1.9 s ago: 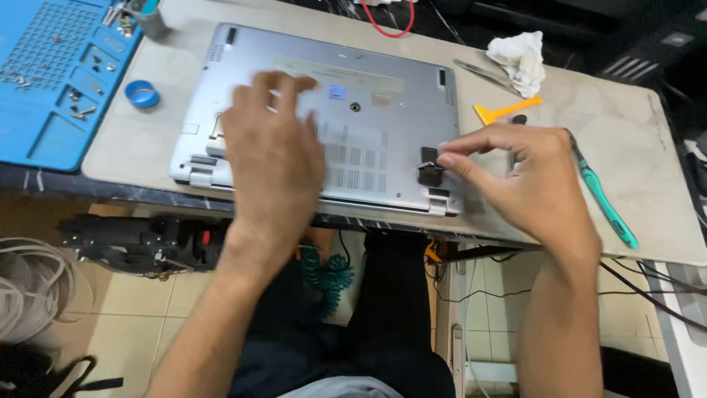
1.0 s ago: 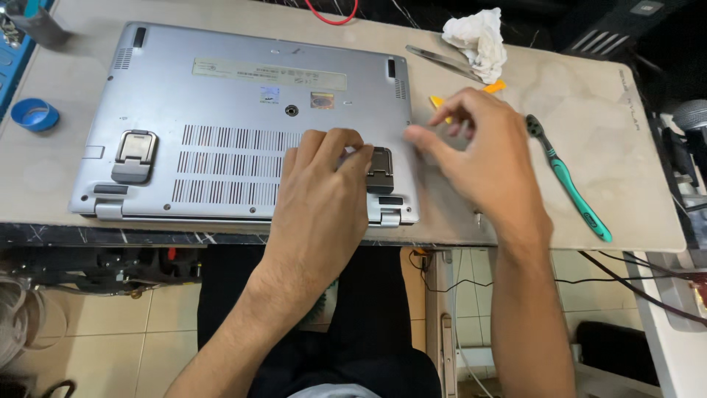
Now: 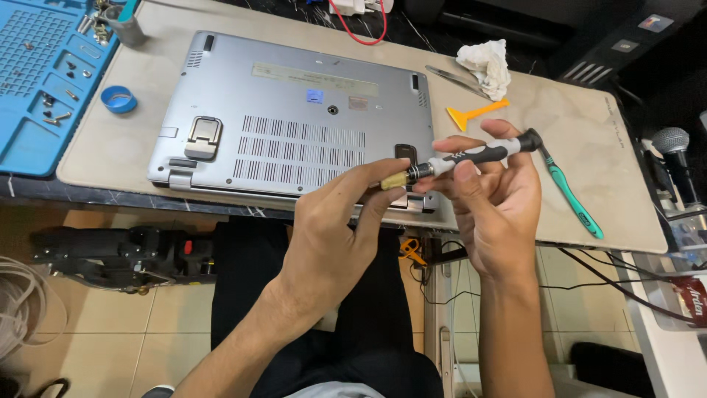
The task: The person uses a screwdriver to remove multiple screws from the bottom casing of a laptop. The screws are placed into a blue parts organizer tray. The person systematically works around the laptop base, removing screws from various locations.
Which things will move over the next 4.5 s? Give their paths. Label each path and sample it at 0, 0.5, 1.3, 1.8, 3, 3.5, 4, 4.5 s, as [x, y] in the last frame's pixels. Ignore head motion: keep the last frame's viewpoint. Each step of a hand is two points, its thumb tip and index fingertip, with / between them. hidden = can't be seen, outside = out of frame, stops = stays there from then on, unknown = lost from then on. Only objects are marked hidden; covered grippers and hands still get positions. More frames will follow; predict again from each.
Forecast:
black and grey precision screwdriver: [455, 161] [419, 167] [216, 113] [66, 66] [143, 54] [174, 85] [196, 118] [186, 116]
tiny silver screw: hidden hidden hidden hidden outside [55, 106] [148, 130] [152, 136]
left hand: [396, 192]/[401, 161] [377, 175]/[360, 197] [216, 149]/[217, 137] outside outside outside [139, 125]/[151, 116] [133, 132]/[148, 129]
right hand: [466, 166]/[483, 131] [435, 175]/[450, 163] [301, 109]/[323, 110] [175, 84]/[209, 79] [224, 75]/[257, 75] [252, 92]/[286, 93] [271, 126]/[299, 120] [266, 136]/[298, 126]

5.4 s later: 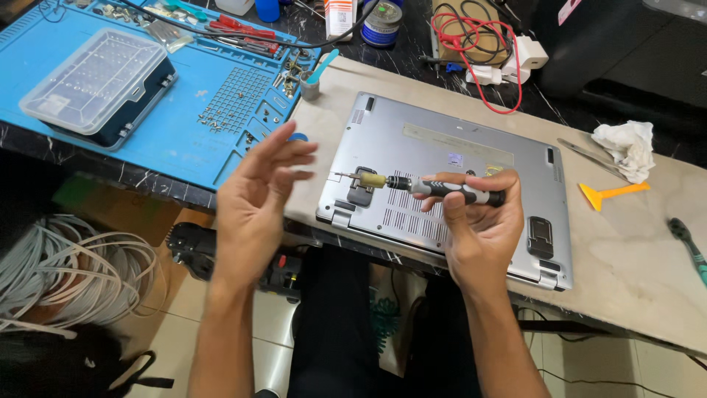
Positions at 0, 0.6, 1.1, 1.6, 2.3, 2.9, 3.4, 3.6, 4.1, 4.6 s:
black and grey precision screwdriver: [422, 188] [445, 179] [384, 172] [330, 171] [308, 168] [329, 165] [329, 167] [326, 166] [329, 168] [323, 167]
tiny silver screw: [337, 174] [354, 181] [323, 215] hidden hidden hidden hidden hidden hidden hidden
left hand: [288, 170]/[294, 124] [303, 131]/[291, 95] [350, 233]/[334, 180] [349, 234]/[318, 224] stops
right hand: [451, 193]/[474, 191] [466, 176]/[496, 167] [383, 171]/[392, 125] [324, 191]/[312, 171] [303, 187]/[293, 159] [294, 170]/[330, 127] [296, 172]/[321, 118] [304, 181]/[313, 145] [305, 176]/[316, 146] [315, 182]/[308, 157]

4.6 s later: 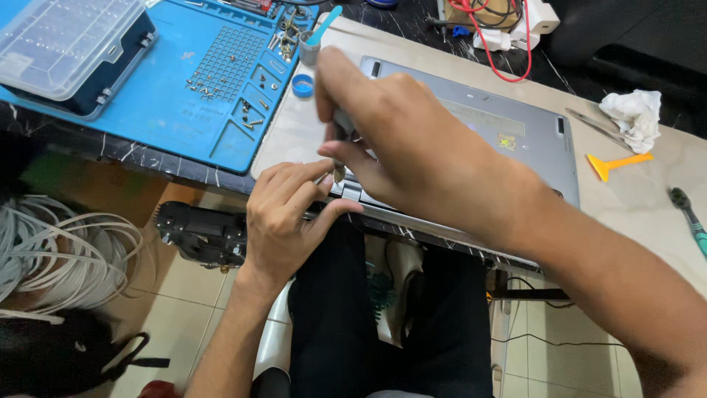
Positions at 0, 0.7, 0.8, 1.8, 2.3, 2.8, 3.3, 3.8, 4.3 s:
black and grey precision screwdriver: [342, 130] [351, 136] [371, 130] [502, 146] [515, 163] [528, 190] [517, 193] [516, 189] [482, 148]
tiny silver screw: hidden hidden hidden [198, 91] [299, 130] [420, 177] [426, 180] [425, 184] [397, 201]
left hand: [364, 203]/[329, 194] [364, 206]/[328, 195] [361, 212]/[325, 197] [193, 87]/[188, 91] [216, 91]/[214, 93] [429, 179]/[415, 162] [434, 184]/[420, 167] [440, 204]/[421, 149] [401, 223]/[402, 182]
right hand: [331, 148]/[328, 118] [341, 155]/[339, 128] [344, 149]/[360, 125] [501, 135]/[556, 141] [525, 153]/[576, 162] [552, 192]/[587, 197] [543, 195]/[576, 202] [545, 191]/[576, 194] [464, 160]/[501, 96]

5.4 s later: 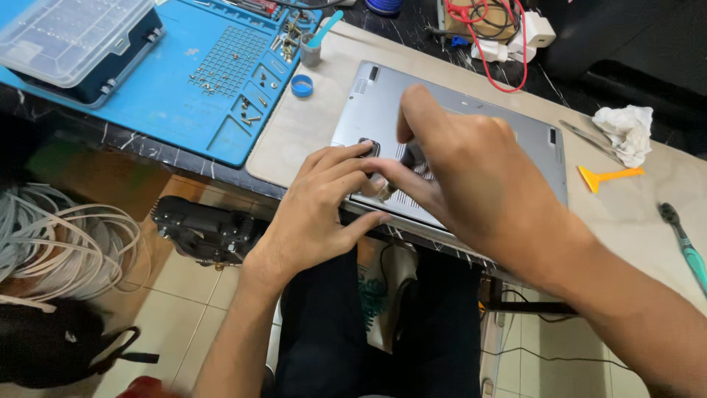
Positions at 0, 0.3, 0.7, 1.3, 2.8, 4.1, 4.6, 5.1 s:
black and grey precision screwdriver: [410, 157] [410, 157] [411, 160] [410, 162] [499, 155] stops
left hand: [387, 217]/[375, 195] [388, 220]/[371, 197] [389, 219]/[373, 199] [390, 220]/[374, 194] [196, 96]/[204, 77] [196, 97]/[197, 72] [195, 97]/[194, 101] [198, 98]/[201, 83]
right hand: [370, 169]/[411, 138] [369, 167]/[419, 138] [399, 180]/[404, 141] [401, 179]/[391, 144] [501, 146]/[554, 156] [497, 152]/[551, 156] stops

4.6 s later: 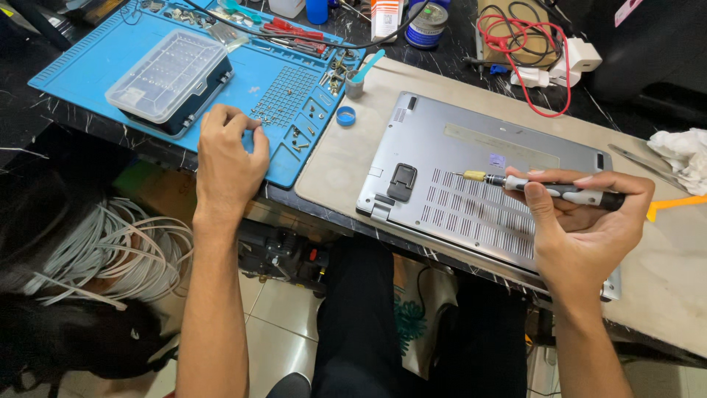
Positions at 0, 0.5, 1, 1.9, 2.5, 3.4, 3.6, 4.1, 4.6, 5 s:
black and grey precision screwdriver: [534, 187] [533, 187] [529, 188] [529, 188] [530, 190] [557, 232] [562, 244] [563, 249] [569, 235] [564, 237]
tiny silver screw: hidden hidden hidden hidden [264, 119] [421, 200] [456, 222] [456, 227] [471, 214] [467, 207]
left hand: [254, 129]/[254, 132] [256, 130]/[260, 117] [262, 129]/[262, 132] [258, 129]/[252, 131] [264, 120]/[259, 119] [419, 200]/[405, 185] [455, 226]/[435, 199] [456, 230]/[440, 202] [469, 220]/[453, 198] [474, 211]/[463, 197]
right hand: [533, 180]/[590, 187] [531, 180]/[589, 185] [530, 181]/[586, 185] [530, 181]/[585, 184] [531, 181]/[584, 185] [567, 232]/[633, 242] [581, 247]/[640, 256] [589, 256]/[641, 265] [589, 242]/[644, 255] [577, 246]/[636, 254]

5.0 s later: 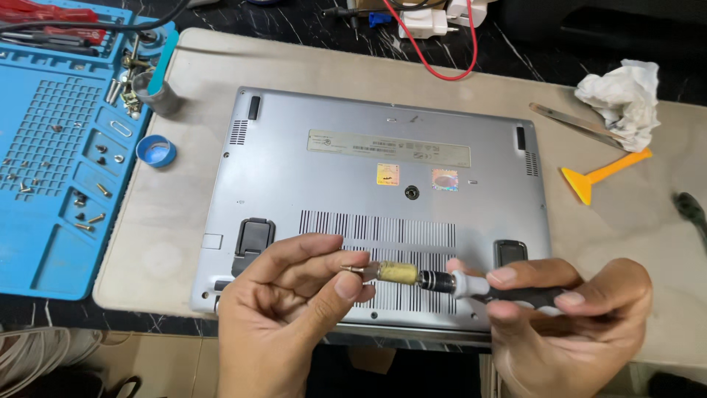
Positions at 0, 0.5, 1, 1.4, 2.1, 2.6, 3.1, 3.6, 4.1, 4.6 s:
black and grey precision screwdriver: [481, 287] [463, 271] [465, 303] [417, 342] [393, 330] [392, 353] [394, 369] [410, 304] [402, 328] [400, 306]
tiny silver screw: [347, 268] [333, 270] [358, 370] [346, 397] hidden hidden hidden hidden hidden hidden
left hand: [354, 279]/[343, 246] [245, 250]/[282, 217] [304, 300]/[320, 268] [309, 309]/[320, 266] [310, 308]/[323, 268] [314, 305]/[322, 264] [334, 322]/[328, 264] [389, 361]/[360, 330] [383, 303]/[400, 310] [387, 299]/[399, 313]
right hand: [497, 307]/[572, 305] [472, 280]/[554, 255] [439, 297]/[500, 210] [389, 336]/[405, 295] [348, 358]/[374, 319] [372, 375]/[358, 363] outside/[370, 384] [353, 306]/[413, 281] [398, 358]/[375, 319] [365, 330]/[393, 293]

